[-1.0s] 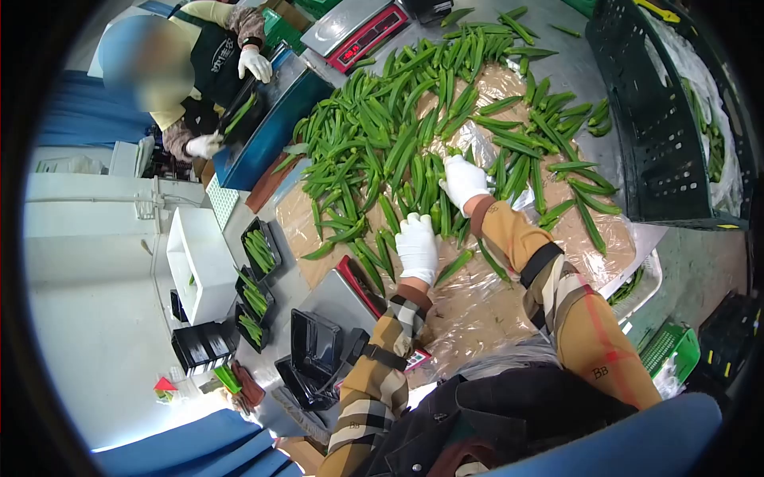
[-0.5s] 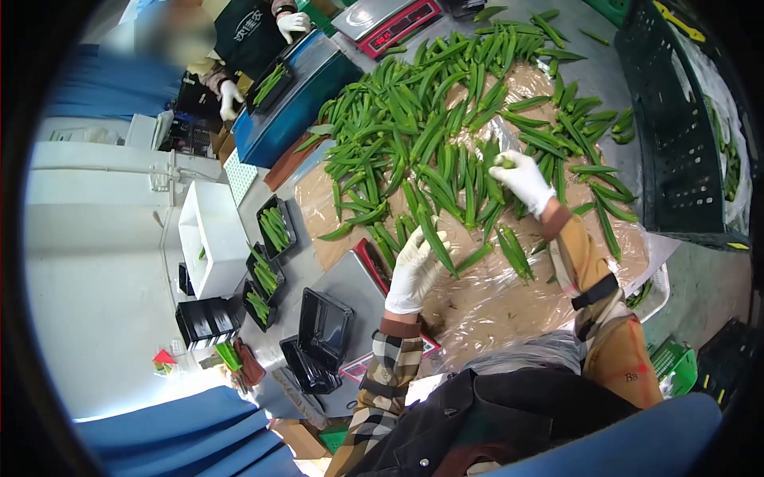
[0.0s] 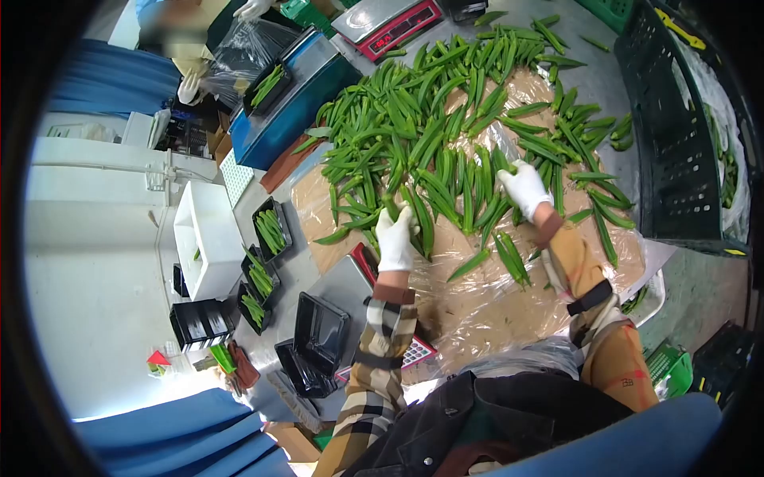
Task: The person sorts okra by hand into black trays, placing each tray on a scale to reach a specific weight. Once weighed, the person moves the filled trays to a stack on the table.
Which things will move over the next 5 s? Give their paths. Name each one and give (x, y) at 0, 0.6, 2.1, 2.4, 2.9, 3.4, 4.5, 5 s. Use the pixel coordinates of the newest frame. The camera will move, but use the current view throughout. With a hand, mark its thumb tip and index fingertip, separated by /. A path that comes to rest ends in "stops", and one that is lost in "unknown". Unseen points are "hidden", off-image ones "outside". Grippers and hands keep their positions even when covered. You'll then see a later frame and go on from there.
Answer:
black plastic tray: (321, 332) (321, 332) (321, 332) (321, 332) (325, 327) (330, 322) stops
bunch of green okra: hidden (440, 206) (347, 339) (288, 349) (315, 339) hidden hidden hidden
bunch of green okra: hidden (491, 208) (416, 311) (324, 331) (326, 325) hidden hidden hidden
left hand: (411, 205)/(409, 202) (448, 223)/(428, 208) (344, 334)/(339, 322) (286, 334)/(284, 324) (310, 361)/(288, 350) (355, 352)/(329, 346) (289, 382)/(284, 376) (309, 305)/(288, 292)
right hand: (498, 172)/(506, 169) (484, 201)/(494, 158) (387, 335)/(384, 327) (300, 350)/(302, 343) (499, 287)/(506, 257) (511, 280)/(521, 263) (480, 328)/(475, 324) (476, 320)/(475, 324)

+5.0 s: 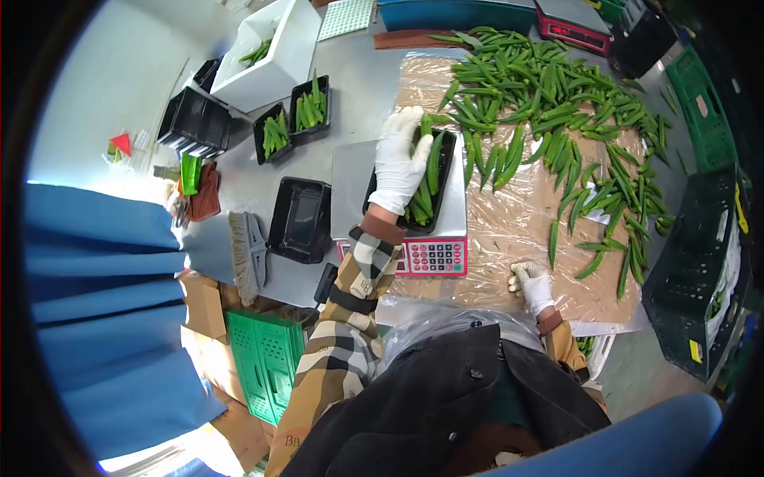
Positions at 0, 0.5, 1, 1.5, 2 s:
black plastic tray: (418, 181) (418, 181) (399, 123) (386, 76) (386, 76)
left hand: (428, 139)/(420, 112) (404, 144)/(398, 134) (367, 161)/(376, 159) (359, 100)/(365, 100) (311, 233)/(309, 235)
right hand: (517, 267)/(512, 270) (517, 267)/(513, 272) (518, 267)/(514, 271) (520, 267)/(517, 272) (550, 244)/(562, 234)

